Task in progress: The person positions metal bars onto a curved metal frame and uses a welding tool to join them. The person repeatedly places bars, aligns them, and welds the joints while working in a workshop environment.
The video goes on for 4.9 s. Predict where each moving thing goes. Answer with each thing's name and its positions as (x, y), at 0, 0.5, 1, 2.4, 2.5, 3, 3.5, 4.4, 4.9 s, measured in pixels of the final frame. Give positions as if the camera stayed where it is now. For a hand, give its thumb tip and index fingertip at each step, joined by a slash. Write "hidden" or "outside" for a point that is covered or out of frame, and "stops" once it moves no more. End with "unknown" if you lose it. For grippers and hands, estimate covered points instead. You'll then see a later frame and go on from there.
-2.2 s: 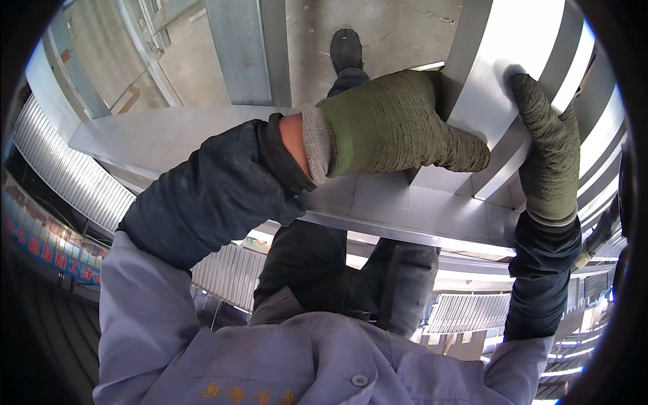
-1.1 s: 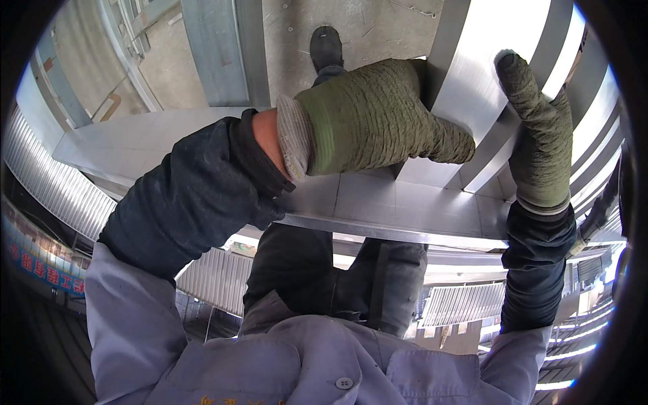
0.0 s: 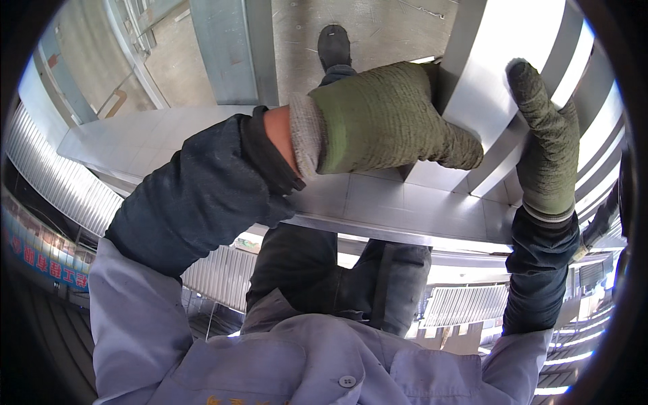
wide rectangular metal bar: (493, 61) (493, 68) (552, 84) hidden hidden hidden hidden hidden hidden
handheld welding gun: hidden hidden hidden hidden hidden hidden (575, 268) (542, 205) (550, 239)
left hand: (481, 153)/(448, 134) (488, 147)/(458, 118) unknown
right hand: (515, 101)/(500, 68) (511, 97)/(499, 61) (505, 70)/(497, 54) unknown

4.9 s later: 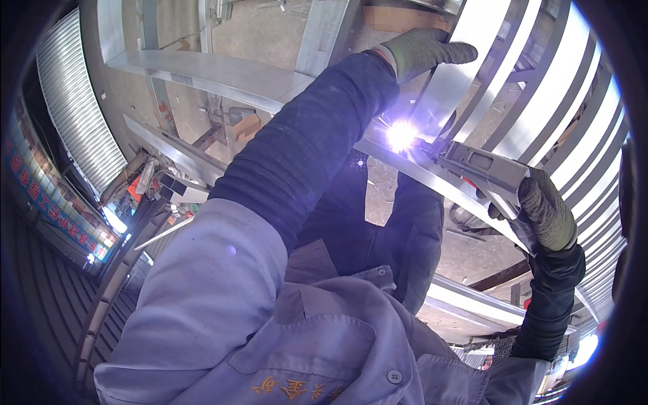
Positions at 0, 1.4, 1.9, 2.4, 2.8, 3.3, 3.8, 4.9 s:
wide rectangular metal bar: (473, 40) (462, 56) stops
handheld welding gun: (486, 172) (490, 171) (488, 169) (493, 174) (495, 175) (493, 175) (502, 188) (530, 51)
left hand: (476, 55)/(457, 50) (326, 67)/(315, 67) (325, 67)/(314, 66) (323, 67)/(312, 67) (320, 68)/(313, 69) (320, 67)/(312, 68) (324, 66)/(314, 66) (340, 69)/(331, 73)
right hand: (504, 207)/(500, 164) (501, 198)/(492, 165) (498, 201)/(494, 165) (507, 201)/(502, 171) (527, 182)/(501, 179) (525, 179)/(504, 177) (536, 208)/(523, 186) (502, 60)/(544, 54)

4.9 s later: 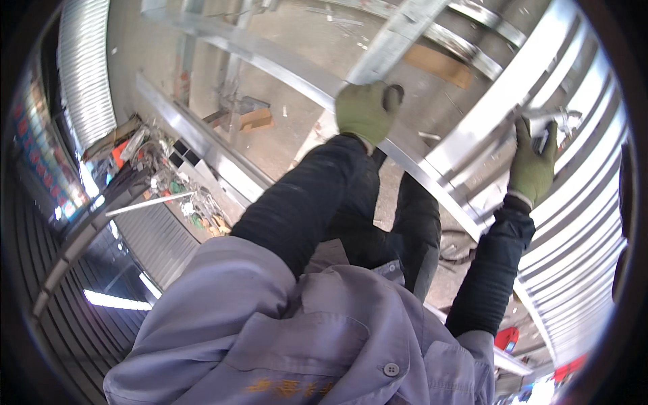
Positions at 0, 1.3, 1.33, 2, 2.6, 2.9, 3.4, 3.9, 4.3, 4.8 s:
left hand: (394, 92)/(383, 93) (386, 123)/(380, 110) (381, 121)/(372, 107) (368, 102)/(348, 80) (370, 124)/(351, 94) (380, 126)/(361, 99) (378, 127)/(360, 109) (375, 130)/(354, 108) (368, 132)/(349, 105) (428, 48)/(429, 51)
right hand: (519, 121)/(550, 123) (422, 234)/(437, 230) (421, 237)/(435, 233) (415, 266)/(422, 260) (461, 176)/(471, 168) (454, 154)/(454, 164) (457, 150)/(456, 160) (455, 153)/(454, 159) (454, 153)/(454, 160) (484, 171)/(479, 180)

